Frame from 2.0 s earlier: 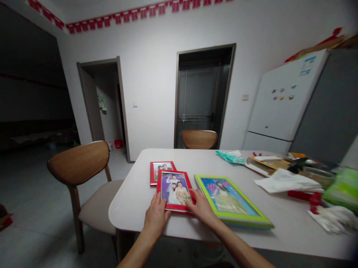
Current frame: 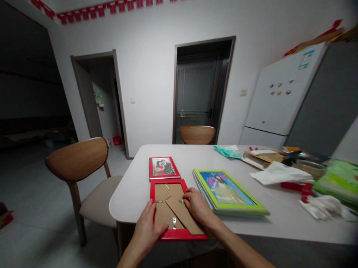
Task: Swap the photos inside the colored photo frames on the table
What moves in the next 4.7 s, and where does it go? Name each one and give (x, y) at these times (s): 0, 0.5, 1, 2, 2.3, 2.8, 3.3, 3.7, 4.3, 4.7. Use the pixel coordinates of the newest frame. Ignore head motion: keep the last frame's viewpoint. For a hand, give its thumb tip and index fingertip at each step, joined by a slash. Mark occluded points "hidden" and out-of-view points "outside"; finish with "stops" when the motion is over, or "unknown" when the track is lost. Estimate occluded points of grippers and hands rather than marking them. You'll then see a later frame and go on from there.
red photo frame: (173, 208) (170, 207) (171, 209) (174, 209) (175, 209) (178, 210) (177, 208) (179, 202) (178, 204) (176, 208)
brown backing board: (172, 206) (168, 206) (167, 208) (171, 208) (173, 207) (170, 197) (134, 204) (134, 206) (127, 204) (127, 204)
purple wedding photo: hidden hidden hidden hidden hidden hidden (175, 206) (178, 200) (148, 196) (151, 205)
left hand: (163, 225)/(155, 203) (163, 224)/(155, 202) (164, 226)/(155, 202) (166, 226)/(157, 203) (165, 226)/(156, 203) (158, 202)/(153, 189) (124, 206)/(122, 196) (144, 206)/(142, 192) (141, 203)/(138, 191) (137, 219)/(134, 207)
right hand: (185, 199)/(181, 201) (163, 199)/(162, 199) (165, 191)/(165, 191) (177, 220)/(172, 212) (177, 212)/(174, 203) (173, 199)/(168, 188) (191, 203)/(188, 194) (192, 191)/(192, 179) (194, 194)/(189, 184) (192, 200)/(189, 195)

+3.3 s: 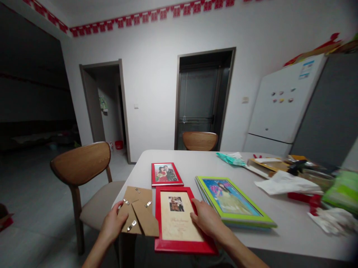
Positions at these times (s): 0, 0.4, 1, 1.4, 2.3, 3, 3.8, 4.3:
purple wedding photo: (178, 214) (181, 208) (152, 202) (154, 212) (154, 206) (184, 205) (180, 212) (181, 211)
left hand: (127, 212)/(125, 201) (147, 213)/(145, 199) (145, 209)/(142, 197) (140, 226)/(137, 214) (153, 229)/(159, 208) (165, 216)/(159, 201) (169, 243)/(169, 223) (127, 228)/(128, 213)
right hand: (195, 211)/(192, 202) (196, 199)/(196, 186) (198, 202)/(193, 192) (196, 208)/(193, 203) (165, 203)/(165, 187) (191, 197)/(185, 189) (187, 198)/(188, 196) (139, 232)/(144, 216)

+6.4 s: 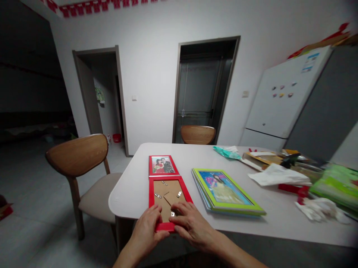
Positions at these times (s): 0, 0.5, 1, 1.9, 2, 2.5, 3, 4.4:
red photo frame: (170, 202) (170, 202) (171, 203) (170, 207) (171, 207) (172, 207) (178, 183) (222, 184)
brown backing board: (169, 200) (170, 199) (168, 201) (168, 205) (168, 205) (171, 204) (166, 167) hidden
purple wedding photo: hidden hidden hidden hidden hidden hidden (180, 178) (221, 183)
left hand: (167, 234)/(165, 217) (167, 233)/(164, 211) (166, 236)/(165, 214) (166, 240)/(163, 211) (165, 241)/(162, 212) (169, 243)/(172, 221) (184, 197)/(171, 183) (164, 198)/(163, 187)
right hand: (176, 228)/(170, 225) (181, 196)/(181, 198) (172, 198)/(168, 197) (166, 183)/(165, 185) (166, 182)/(166, 183) (183, 181)/(181, 179) (189, 188)/(185, 181) (164, 181)/(164, 177)

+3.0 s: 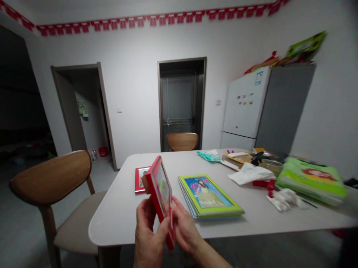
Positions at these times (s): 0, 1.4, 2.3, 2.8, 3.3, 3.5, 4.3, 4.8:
red photo frame: (161, 197) (205, 190) stops
red photo frame: (142, 179) (149, 180) (156, 209) (145, 205) (149, 215) (150, 215) (152, 217) (153, 217)
brown backing board: (146, 182) hidden hidden (143, 204) (144, 213) (145, 214) (147, 214) (145, 217)
purple wedding photo: (163, 191) (204, 189) stops
photo of couple in red dress and dark suit: (143, 176) (149, 179) (156, 206) hidden hidden hidden hidden hidden
left hand: (164, 212)/(152, 198) (150, 215)/(149, 202) (168, 244)/(168, 218) (140, 214)/(130, 200) (138, 241)/(132, 224) (140, 242)/(135, 223) (146, 249)/(146, 236) (148, 254)/(145, 241)
right hand: (171, 200)/(169, 193) (150, 195)/(150, 190) (170, 204)/(168, 196) (159, 204)/(156, 197) (158, 226)/(154, 217) (158, 227)/(153, 219) (140, 211)/(140, 212) (151, 198)/(152, 198)

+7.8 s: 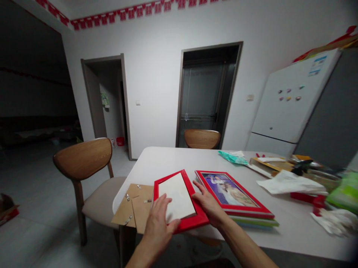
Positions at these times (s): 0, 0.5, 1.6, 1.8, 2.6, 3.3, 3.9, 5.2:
red photo frame: (177, 200) (177, 200) (179, 207) (179, 207) (179, 207) (179, 207) (175, 206) (174, 207)
brown backing board: (137, 206) (137, 206) (137, 206) (137, 206) (137, 206) (137, 206) (137, 206) (160, 203)
photo of couple in red dress and dark suit: (176, 197) (161, 187) (156, 202) (154, 193) (183, 201) (178, 201) (175, 204) (180, 191)
left hand: (172, 217)/(169, 199) (159, 199)/(159, 186) (155, 224)/(158, 206) (155, 214)/(160, 197) (166, 213)/(161, 199) (169, 229)/(170, 219) (154, 238)/(153, 209) (156, 223)/(154, 205)
right hand: (193, 195)/(193, 182) (192, 197)/(189, 182) (169, 205)/(167, 191) (164, 194)/(164, 180) (194, 196)/(186, 186) (186, 195)/(184, 190) (185, 199)/(184, 193) (179, 217)/(171, 204)

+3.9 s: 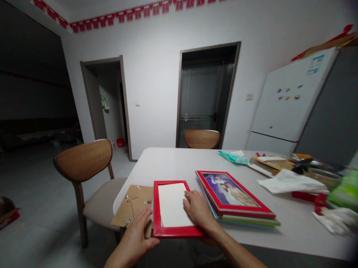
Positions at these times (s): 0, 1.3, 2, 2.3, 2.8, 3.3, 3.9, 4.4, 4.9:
brown backing board: (134, 205) (160, 204) (173, 204) (173, 203) (173, 204) (174, 208) (174, 208) (172, 210) (172, 211)
photo of couple in red dress and dark suit: (175, 205) (180, 191) hidden hidden hidden hidden hidden hidden hidden
left hand: (155, 240)/(154, 211) (157, 224)/(155, 207) (170, 236)/(169, 221) (168, 234)/(168, 222) (168, 235)/(166, 214) (169, 240)/(168, 220) (169, 242)/(167, 219) (169, 246)/(166, 218) (169, 248)/(166, 220)
right hand: (185, 199)/(184, 194) (179, 218)/(171, 205) (184, 219)/(178, 213) (175, 228)/(171, 229) (185, 203)/(184, 203) (188, 204)/(185, 207) (190, 202)/(188, 204) (162, 202)/(163, 208) (169, 193)/(169, 195)

